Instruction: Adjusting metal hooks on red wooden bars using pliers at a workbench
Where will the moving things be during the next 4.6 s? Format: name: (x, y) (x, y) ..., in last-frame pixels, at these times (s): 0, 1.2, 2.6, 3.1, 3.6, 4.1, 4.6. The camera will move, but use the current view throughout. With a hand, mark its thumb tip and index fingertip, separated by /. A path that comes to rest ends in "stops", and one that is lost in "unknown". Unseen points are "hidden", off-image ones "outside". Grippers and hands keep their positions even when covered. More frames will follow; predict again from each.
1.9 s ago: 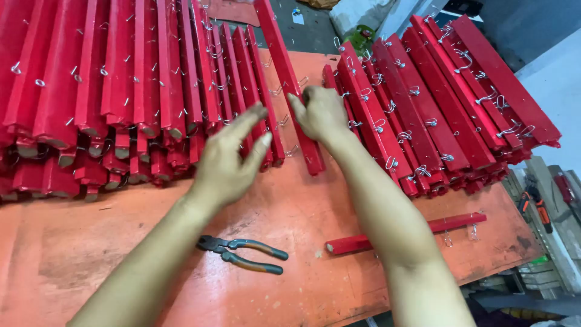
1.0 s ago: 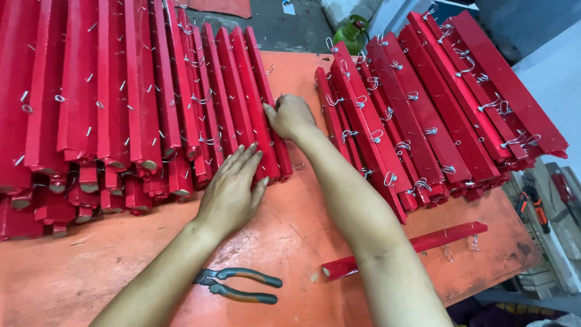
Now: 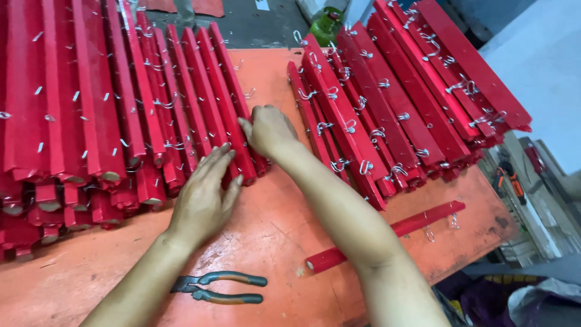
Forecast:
red wooden bar with metal hooks: (344, 119) (344, 116) (205, 250) (166, 326) outside outside outside
left hand: (241, 180)/(236, 152) (355, 143)/(352, 114) (200, 247)/(218, 244) (158, 289)/(166, 298) (166, 291)/(171, 302) (162, 296)/(171, 301) (168, 295)/(172, 306)
right hand: (241, 122)/(257, 121) (359, 122)/(361, 120) (204, 184)/(192, 189) (164, 248)/(161, 251) (175, 210)/(183, 230) (173, 224)/(173, 222) (175, 214)/(187, 233)

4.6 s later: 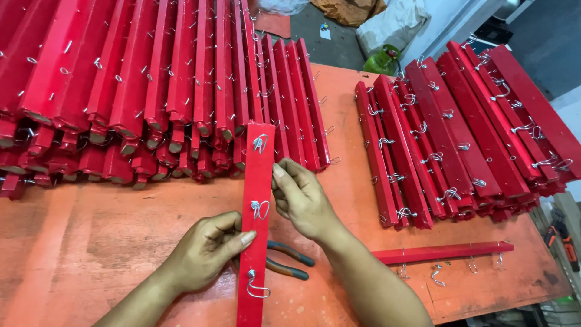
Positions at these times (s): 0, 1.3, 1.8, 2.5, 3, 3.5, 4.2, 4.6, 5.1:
red wooden bar with metal hooks: (253, 263) (257, 262) (252, 259) (253, 268) (257, 269) (257, 262) (253, 247) (252, 221) (235, 151)
left hand: (253, 233)/(251, 245) (257, 234)/(247, 245) (250, 230)/(252, 239) (252, 237)/(260, 241) (257, 235)/(257, 244) (260, 238)/(259, 245) (255, 221)/(260, 224) (251, 193)/(264, 188) (226, 114)/(231, 132)
right hand: (274, 168)/(279, 186) (280, 164)/(291, 186) (278, 173)/(276, 170) (282, 179)/(278, 172) (284, 173)/(286, 189) (284, 168)/(282, 182) (265, 178)/(272, 185) (267, 185)/(264, 198) (248, 218)/(253, 217)

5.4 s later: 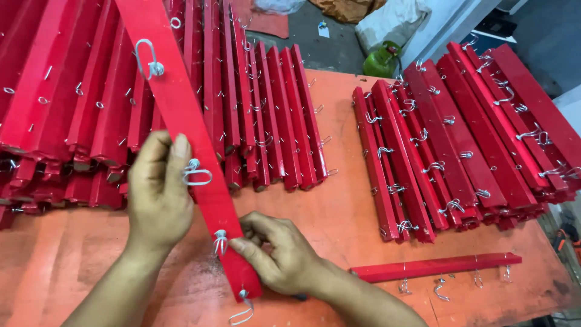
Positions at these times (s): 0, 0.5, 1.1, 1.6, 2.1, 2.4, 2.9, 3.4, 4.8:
red wooden bar with metal hooks: (200, 162) (185, 143) (203, 156) (190, 145) (196, 152) (193, 146) (202, 153) (207, 152) (197, 151)
left hand: (181, 141)/(192, 153) (169, 144)/(179, 155) (190, 153)/(199, 165) (173, 149)/(185, 155) (179, 151)/(190, 165) (178, 146)/(187, 170) (185, 152)/(192, 167) (196, 152)/(204, 174) (180, 151)/(190, 164)
right hand: (233, 242)/(244, 243) (258, 217)/(250, 218) (244, 225)/(254, 243) (243, 244)/(242, 236) (245, 232)/(246, 235) (243, 244)/(244, 241) (245, 230)/(250, 240) (245, 260)/(244, 255) (240, 230)/(250, 246)

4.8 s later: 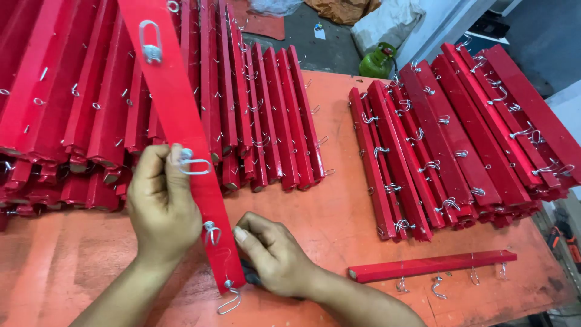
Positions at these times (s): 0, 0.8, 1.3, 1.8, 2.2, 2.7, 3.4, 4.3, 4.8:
red wooden bar with metal hooks: (192, 153) (200, 161) (194, 150) (195, 155) (186, 153) (191, 157) (193, 158) (186, 151) (150, 137)
left hand: (174, 152)/(185, 166) (186, 161)/(189, 170) (181, 153)/(187, 179) (178, 156)/(188, 172) (168, 154)/(183, 167) (175, 158)/(184, 171) (176, 158)/(184, 172) (170, 154)/(178, 165) (133, 138)/(144, 163)
right hand: (236, 232)/(247, 249) (240, 227)/(249, 244) (239, 261)/(241, 251) (241, 232)/(248, 246) (243, 237)/(244, 240) (238, 231)/(247, 243) (240, 230)/(244, 239) (237, 228)/(241, 236) (240, 229)/(227, 214)

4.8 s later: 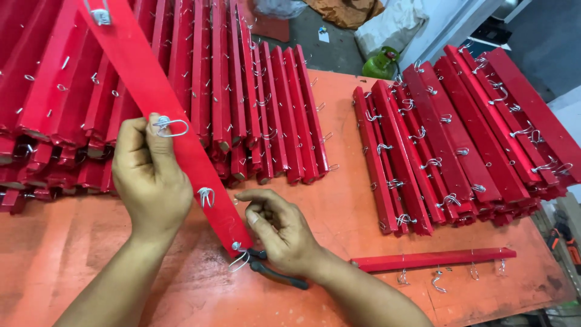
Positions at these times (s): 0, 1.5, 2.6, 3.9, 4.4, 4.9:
red wooden bar with metal hooks: (170, 122) (141, 112) (144, 114) (140, 122) (196, 192) (219, 231)
left hand: (155, 122)/(163, 147) (126, 118)/(143, 133) (130, 120)/(148, 128) (125, 127)/(145, 141) (185, 196)/(197, 214) (209, 235)/(218, 252)
right hand: (251, 214)/(238, 199) (240, 224)/(239, 194) (239, 224)/(239, 196) (239, 236)/(237, 200) (241, 237)/(229, 221) (246, 215)/(232, 215)

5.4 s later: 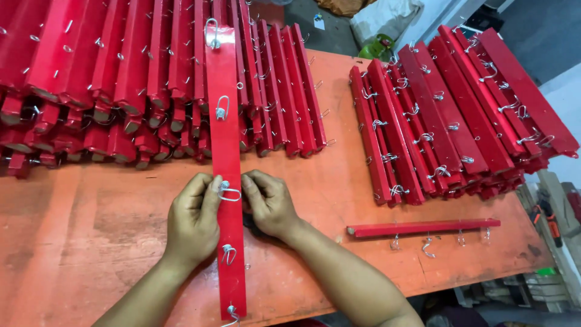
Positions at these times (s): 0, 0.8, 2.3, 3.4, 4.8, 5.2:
red wooden bar with metal hooks: (227, 182) (233, 180) (245, 188) (250, 127) (270, 187) (262, 209)
left hand: (218, 180)/(227, 199) (226, 182)/(230, 193) (239, 188)/(238, 204) (241, 126)/(247, 143) (221, 137)/(237, 137) (228, 92)/(227, 76)
right hand: (246, 175)/(240, 194) (249, 175)/(243, 184) (271, 94)/(275, 116) (277, 137)/(276, 117) (273, 165)/(266, 160) (260, 196)/(257, 188)

